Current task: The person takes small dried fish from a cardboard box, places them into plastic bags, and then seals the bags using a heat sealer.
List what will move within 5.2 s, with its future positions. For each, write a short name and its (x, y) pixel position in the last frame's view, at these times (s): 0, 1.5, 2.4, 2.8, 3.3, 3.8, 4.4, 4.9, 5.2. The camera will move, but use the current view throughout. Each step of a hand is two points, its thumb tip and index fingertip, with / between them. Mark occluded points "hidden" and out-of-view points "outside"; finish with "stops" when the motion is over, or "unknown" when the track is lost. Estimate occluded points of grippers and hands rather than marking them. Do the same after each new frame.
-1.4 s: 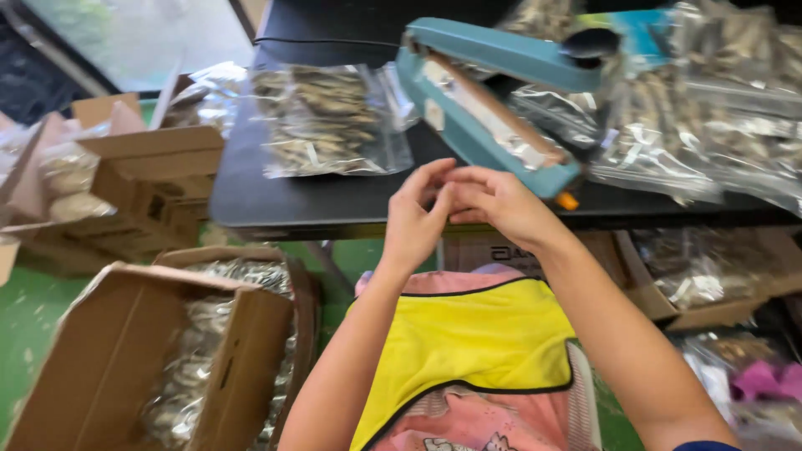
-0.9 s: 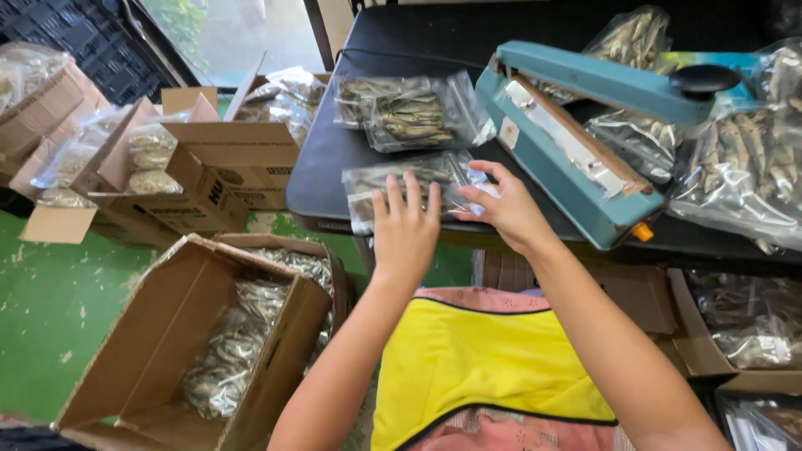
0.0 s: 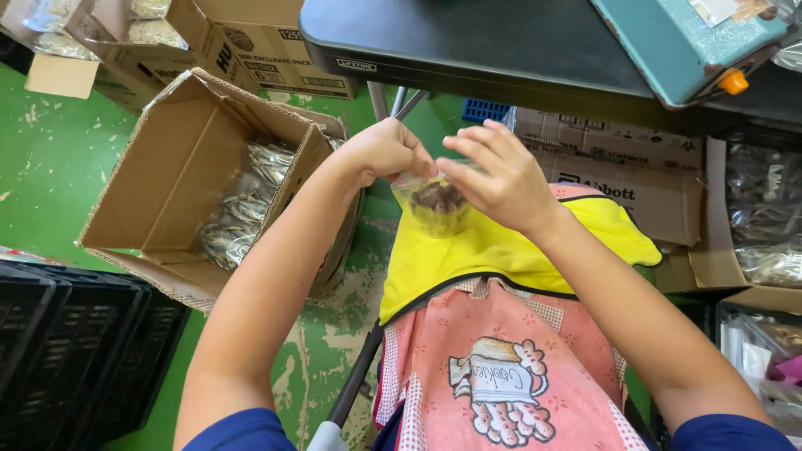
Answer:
clear zip bag of dried fish: (436, 200) (517, 173) (452, 210) (450, 197) (450, 200) (454, 191) (443, 187) (447, 199) (450, 206)
yellow cloth with black trim: (501, 248) (501, 248) (458, 228) (459, 230) (462, 234) (466, 236) (464, 241) (456, 248) (459, 233)
left hand: (432, 170)/(432, 166) (486, 143)/(484, 151) (441, 148)/(425, 147) (434, 158)/(445, 146) (454, 163)/(455, 144) (453, 161)/(453, 147) (431, 129)/(431, 126) (511, 154)/(513, 151) (459, 133)/(470, 132)
right hand: (445, 172)/(439, 166) (612, 177)/(621, 153) (456, 191)/(463, 180) (440, 165)/(466, 153) (452, 154)/(483, 129) (479, 173)/(485, 133) (483, 194)/(489, 161) (440, 239)/(445, 223) (460, 175)/(481, 143)

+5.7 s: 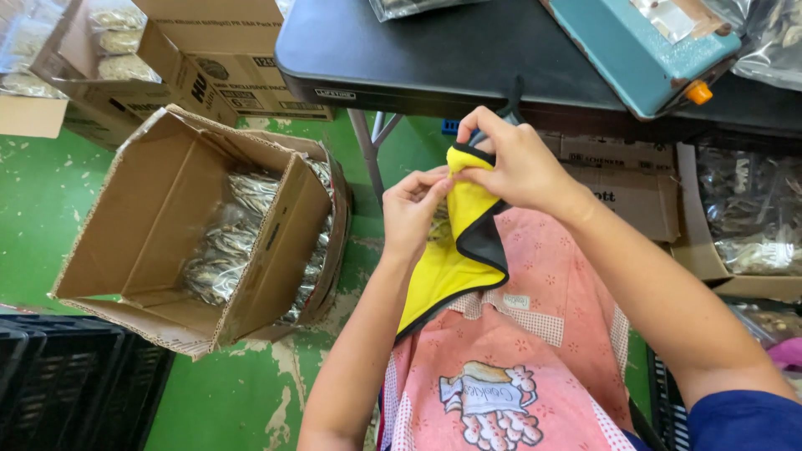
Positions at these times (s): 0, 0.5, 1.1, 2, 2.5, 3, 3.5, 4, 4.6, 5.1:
clear zip bag of dried fish: (439, 219) (440, 215) (433, 209) (419, 216) (430, 253) (432, 260) (437, 258) (433, 255) stops
yellow cloth with black trim: (454, 248) (456, 248) (454, 258) (503, 257) (508, 241) stops
left hand: (453, 179)/(450, 174) (453, 179)/(451, 175) (409, 177)/(408, 175) (446, 216)/(451, 215) (457, 278)/(458, 255) (443, 307)/(452, 258) (452, 312)/(463, 251) (453, 311)/(462, 248) (453, 313)/(461, 250) (454, 305)/(457, 247)
right hand: (460, 181)/(461, 141) (453, 181)/(452, 139) (490, 204)/(483, 175) (559, 193)/(549, 192) (465, 238)/(460, 230) (471, 258)/(472, 255) (480, 259)/(477, 256) (464, 246)/(466, 244) (448, 232)/(457, 235) (423, 225)/(432, 223)

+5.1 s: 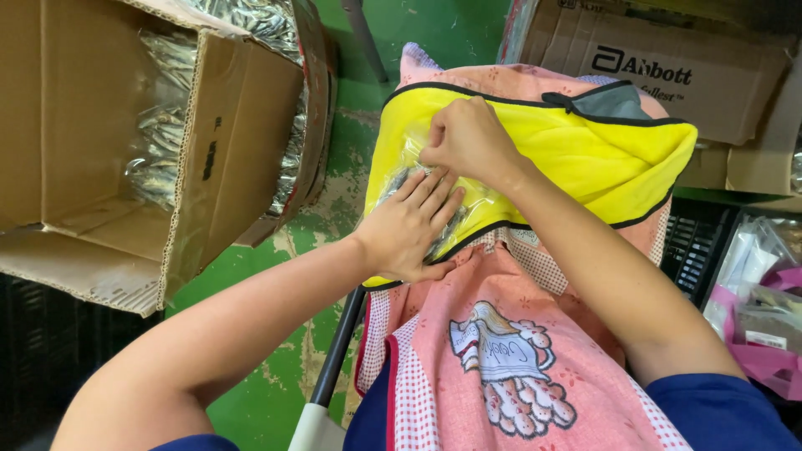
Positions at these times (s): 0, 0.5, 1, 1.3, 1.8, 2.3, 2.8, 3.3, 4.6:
clear zip bag of dried fish: (424, 194) (423, 194) (430, 213) (604, 6) outside outside outside outside outside
left hand: (451, 265)/(464, 190) (458, 265)/(464, 189) (405, 175)/(385, 144) (376, 55)/(475, 24) outside outside outside outside outside
right hand: (420, 152)/(433, 147) (409, 134)/(424, 137) (460, 178)/(475, 168) outside unknown

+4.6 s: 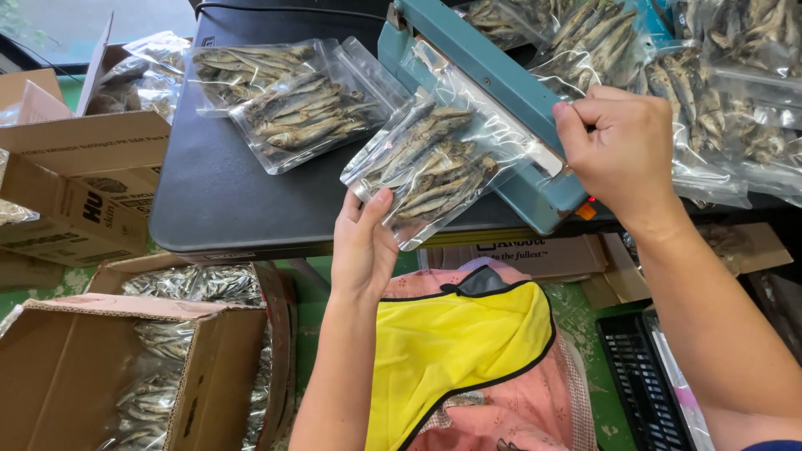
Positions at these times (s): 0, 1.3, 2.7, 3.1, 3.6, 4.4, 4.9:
clear zip bag of dried fish: (435, 160) (573, 282) hidden hidden hidden hidden hidden
clear zip bag of dried fish: (311, 110) (311, 110) (340, 95) (360, 190) (373, 353) (369, 369) (399, 329)
teal heat sealer: (489, 110) (556, 246) stops
left hand: (388, 191)/(378, 173) (509, 309)/(497, 241) (339, 156)/(331, 106) (381, 277)/(354, 249) (338, 347)/(345, 343) (338, 335)/(343, 337) (373, 338)/(374, 348)
right hand: (564, 102)/(590, 153) (661, 285)/(638, 245) (427, 179)/(425, 144) (398, 201)/(402, 175) (391, 349)/(390, 313) (350, 379)/(370, 366) (509, 312)/(509, 295)

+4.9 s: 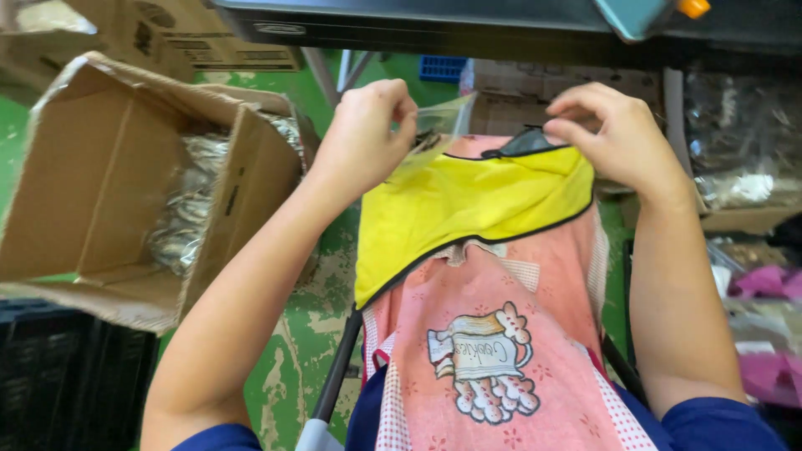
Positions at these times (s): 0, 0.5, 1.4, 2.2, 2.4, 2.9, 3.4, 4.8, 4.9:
clear zip bag of dried fish: (429, 135) (448, 153) (404, 177) (400, 172) (395, 180) (398, 183) (400, 181) (397, 188) (394, 185)
yellow cloth with black trim: (476, 203) (500, 191) (422, 208) (421, 212) (418, 212) (419, 213) (424, 216) (409, 215) (415, 208)
left hand: (402, 116)/(402, 126) (422, 118)/(419, 136) (399, 129)/(402, 120) (404, 128)/(409, 119) (403, 132)/(411, 121) (407, 135)/(406, 119) (417, 131)/(414, 117) (397, 111)/(408, 100) (403, 137)/(403, 119)
right hand: (548, 132)/(552, 116) (633, 133)/(602, 120) (403, 125)/(419, 111) (408, 136)/(394, 90) (402, 123)/(418, 84) (415, 134)/(408, 92) (418, 146)/(394, 96) (402, 138)/(401, 106) (403, 122)/(418, 83)

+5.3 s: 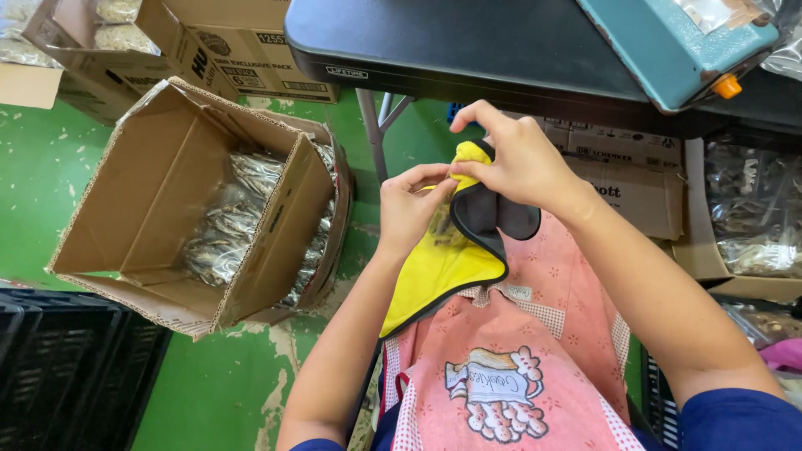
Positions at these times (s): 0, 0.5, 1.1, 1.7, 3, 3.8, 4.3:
clear zip bag of dried fish: (442, 219) (450, 205) (444, 199) (457, 204) (437, 251) (442, 244) (441, 245)
yellow cloth with black trim: (454, 248) (459, 250) (453, 249) (459, 250) (518, 230) stops
left hand: (458, 183)/(452, 166) (444, 175)/(438, 167) (420, 169)/(415, 165) (434, 176)/(429, 171) (445, 249)/(421, 202) (445, 300)/(462, 239) (452, 296)/(462, 235)
right hand: (456, 171)/(459, 131) (486, 178)/(476, 140) (494, 196)/(477, 165) (518, 202)/(511, 159) (481, 236)/(479, 240) (488, 252)/(481, 242) (480, 244)/(483, 247)

